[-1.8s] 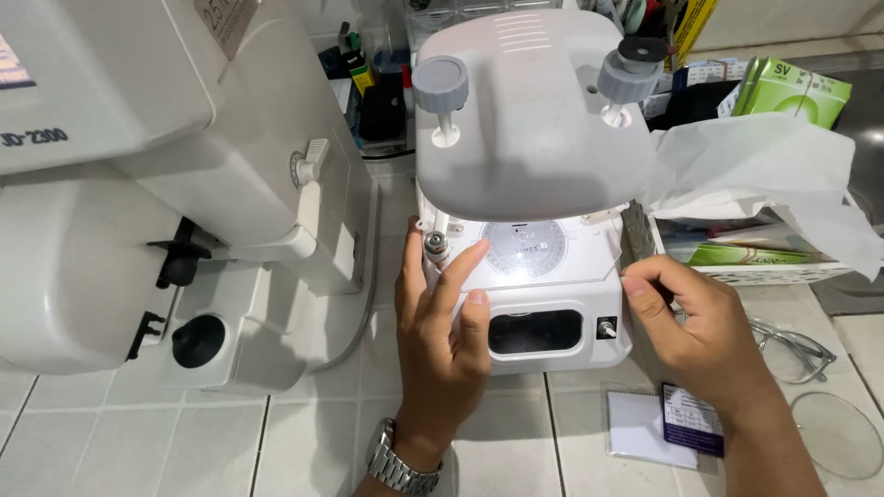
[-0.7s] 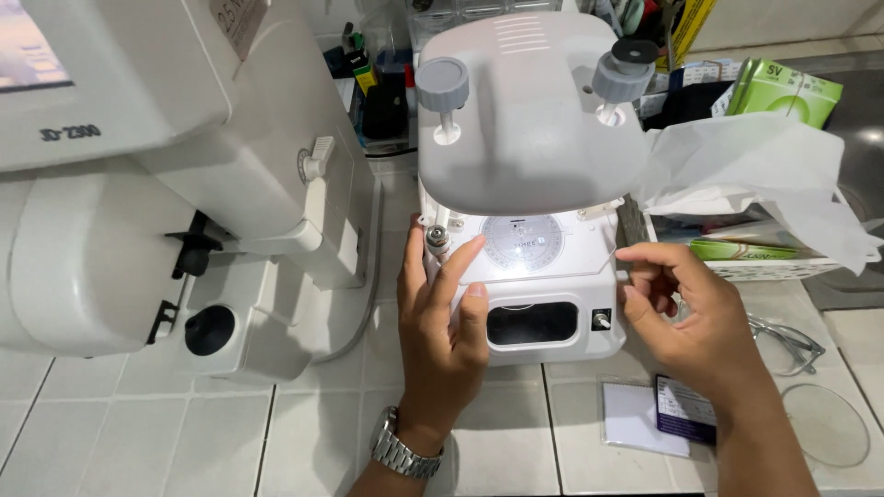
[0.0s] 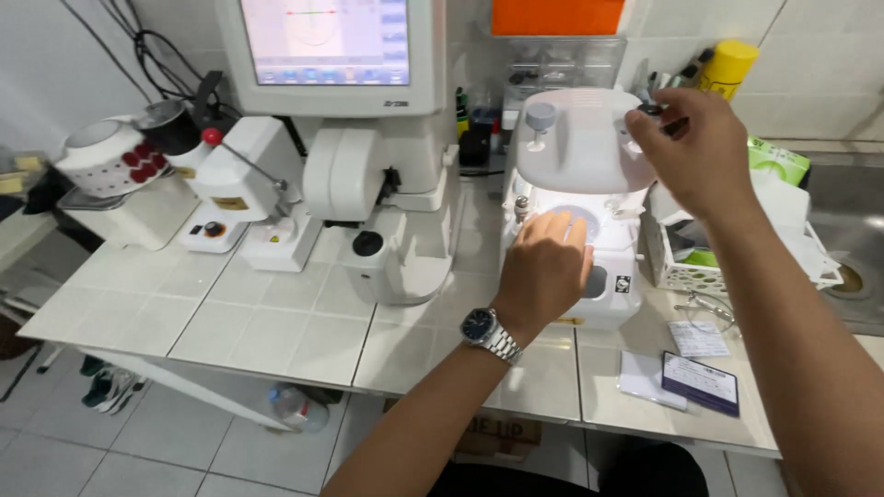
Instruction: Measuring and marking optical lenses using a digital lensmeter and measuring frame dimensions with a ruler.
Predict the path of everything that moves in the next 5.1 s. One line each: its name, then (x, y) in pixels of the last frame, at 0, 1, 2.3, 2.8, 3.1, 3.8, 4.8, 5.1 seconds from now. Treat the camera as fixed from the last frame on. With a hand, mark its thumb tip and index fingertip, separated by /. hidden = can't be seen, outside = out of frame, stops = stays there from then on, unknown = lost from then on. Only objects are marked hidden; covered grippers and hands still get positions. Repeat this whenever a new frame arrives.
small black lens suction block: (649, 110) hidden (527, 247) (526, 234) (519, 232) (504, 224) hidden hidden
left hand: (587, 247)/(575, 247) (545, 356)/(539, 318) (519, 248)/(521, 237) (518, 239)/(516, 246) (517, 232)/(514, 235) (499, 221)/(498, 221) (511, 354)/(499, 327) (532, 381)/(519, 349)
right hand: (633, 115)/(653, 97) (565, 329)/(559, 323) (540, 249)/(539, 259) (539, 237)/(537, 250) (534, 236)/(535, 250) (509, 200)/(511, 235) (801, 413)/(784, 399) (799, 426)/(840, 388)

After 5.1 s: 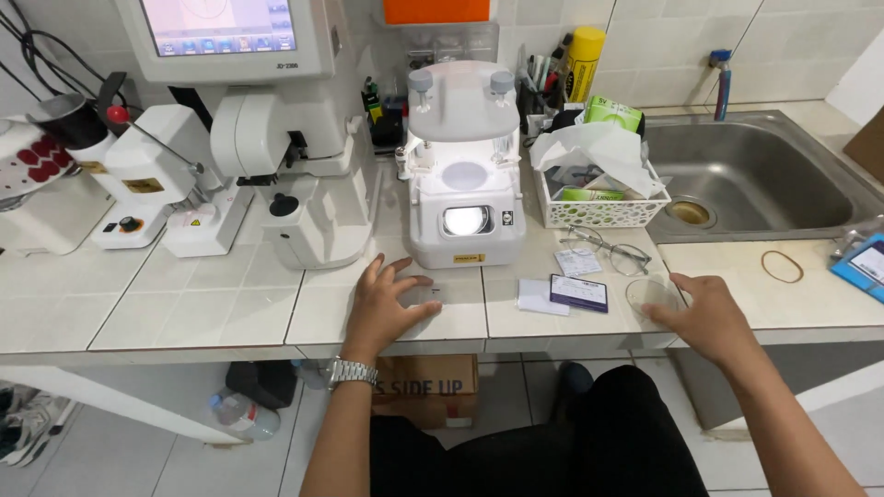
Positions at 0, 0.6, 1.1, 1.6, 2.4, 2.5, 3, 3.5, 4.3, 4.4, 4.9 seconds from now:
round clear lens blank: (652, 297) (661, 259) (667, 244) (532, 275) (534, 297) stops
clear demo lens with black markings: (432, 295) (408, 281) (400, 278) (387, 277) (380, 268) (378, 272) (391, 287) (394, 290) (461, 184) (468, 173) (465, 172)
left hand: (440, 305)/(430, 285) (418, 287)/(412, 270) (402, 280)/(403, 264) (389, 276)/(387, 255) (377, 274)/(378, 252) (377, 280)/(380, 256) (389, 284)/(392, 282) (390, 291)/(395, 295) (402, 223)/(404, 227) (415, 209)/(408, 197) (436, 192)/(447, 178)
right hand: (644, 307)/(673, 277) (669, 273)/(667, 242) (699, 232)/(693, 197) (544, 266)/(527, 252) (387, 272)/(395, 284) (388, 276)/(389, 288) (400, 285)/(389, 288) (400, 288)/(396, 302) (487, 167)/(489, 159) (483, 169)/(478, 167) (496, 183)/(487, 167)

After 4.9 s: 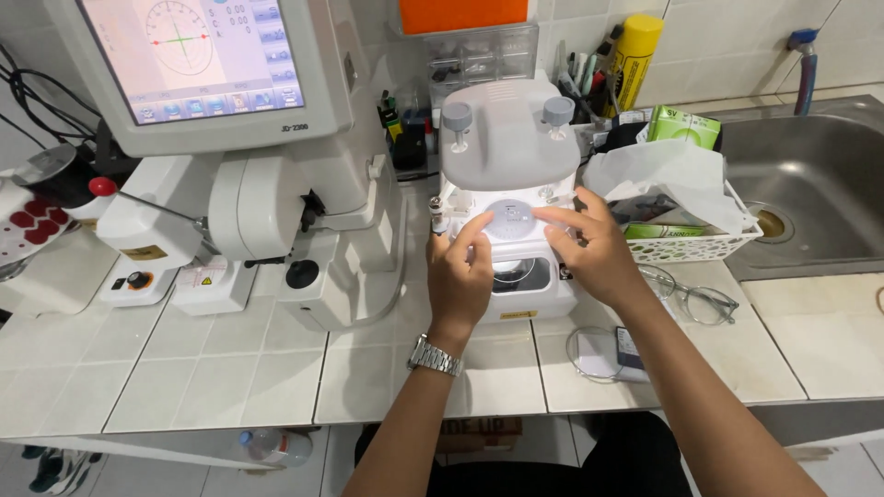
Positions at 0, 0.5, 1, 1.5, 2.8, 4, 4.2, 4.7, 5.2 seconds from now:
round clear lens blank: (595, 353) (595, 353) (595, 353) (595, 353) (593, 353) (503, 378) (505, 378) (512, 376) (515, 229)
clear demo lens with black markings: (511, 217) (510, 216) (509, 215) (510, 218) hidden (507, 382) stops
left hand: (477, 240)/(489, 220) (475, 244)/(487, 223) (474, 246)/(487, 225) (474, 245)/(486, 223) (527, 261)/(520, 214) (486, 401)/(480, 355) (475, 397)/(477, 353) (466, 387)/(472, 346) (461, 341)/(460, 305)
right hand: (551, 231)/(538, 210) (551, 229)/(532, 213) (553, 232)/(535, 214) (550, 230)/(532, 213) (582, 383)/(595, 332) (502, 408)/(513, 340) (497, 406)/(521, 354) (500, 405)/(521, 350) (519, 256)/(521, 199)

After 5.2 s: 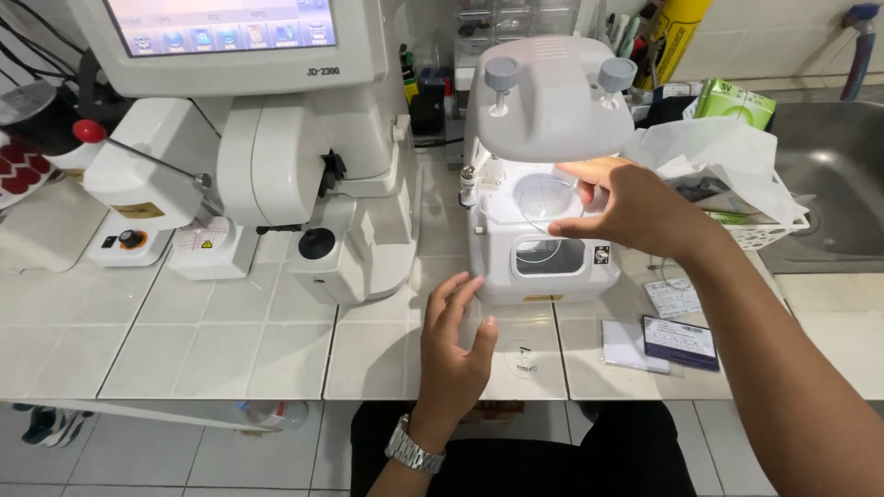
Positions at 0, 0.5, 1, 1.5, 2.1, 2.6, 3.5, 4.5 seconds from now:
round clear lens blank: (547, 202) (552, 196) (549, 188) (546, 181) stops
left hand: (487, 319)/(485, 281) (512, 231)/(516, 199) (506, 235)/(514, 203) (510, 229)/(514, 197) stops
right hand: (553, 231)/(556, 169) (596, 221)/(582, 194) (598, 222)/(581, 191) (599, 216)/(579, 191) stops

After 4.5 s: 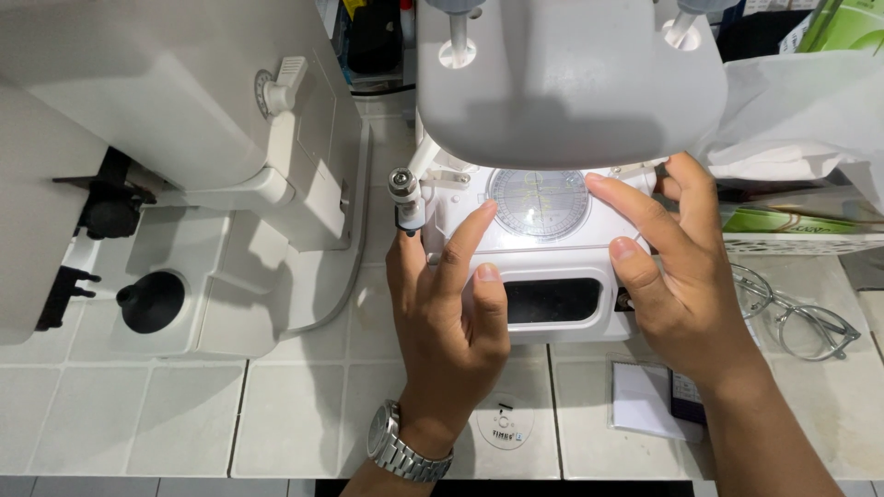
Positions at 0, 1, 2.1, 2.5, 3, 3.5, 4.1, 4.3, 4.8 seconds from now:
round clear lens blank: (540, 202) (540, 202) (540, 202) (541, 202) (541, 200) (543, 198) (540, 213) (541, 215) (539, 222)
right hand: (624, 241)/(595, 187) (625, 240)/(595, 187) (625, 241)/(596, 187) (625, 241)/(596, 185) (627, 240)/(596, 185) (629, 243)/(603, 188) (628, 253)/(612, 207) (630, 253)/(619, 207) (628, 258)/(614, 223)

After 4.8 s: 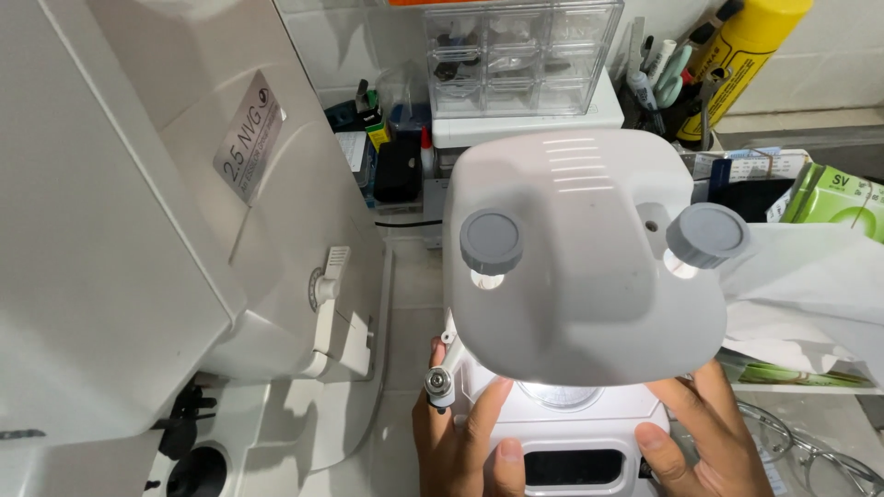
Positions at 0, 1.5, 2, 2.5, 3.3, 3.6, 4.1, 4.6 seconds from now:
round clear lens blank: (558, 393) (563, 379) (563, 379) (563, 379) (563, 379) (563, 379) (487, 401) (488, 399)
small black lens suction block: (440, 409) (440, 409) (440, 409) (440, 409) (440, 409) (440, 409) (489, 408) (486, 406)
lens blocker swing arm with metal tip: (438, 380) (565, 384) (577, 391) (576, 387) (575, 401) (571, 365) (495, 364) (493, 365)
gray ribbed blocker knob: (490, 240) (495, 243) (501, 247) (503, 252) (502, 266) (488, 236) stops
left hand: (503, 439)/(506, 383) (462, 334)/(462, 289) (477, 295)/(466, 262) (477, 297)/(455, 232) (474, 399)/(405, 262) (384, 376)/(408, 370) (476, 389)/(497, 402) (482, 403)/(490, 416)
right hand: (646, 426)/(628, 378) (480, 264)/(475, 221) (493, 275)/(476, 240) (494, 292)/(463, 260) (496, 300)/(450, 258) (467, 281)/(466, 240) (509, 266)/(520, 226) (498, 416)/(504, 407)

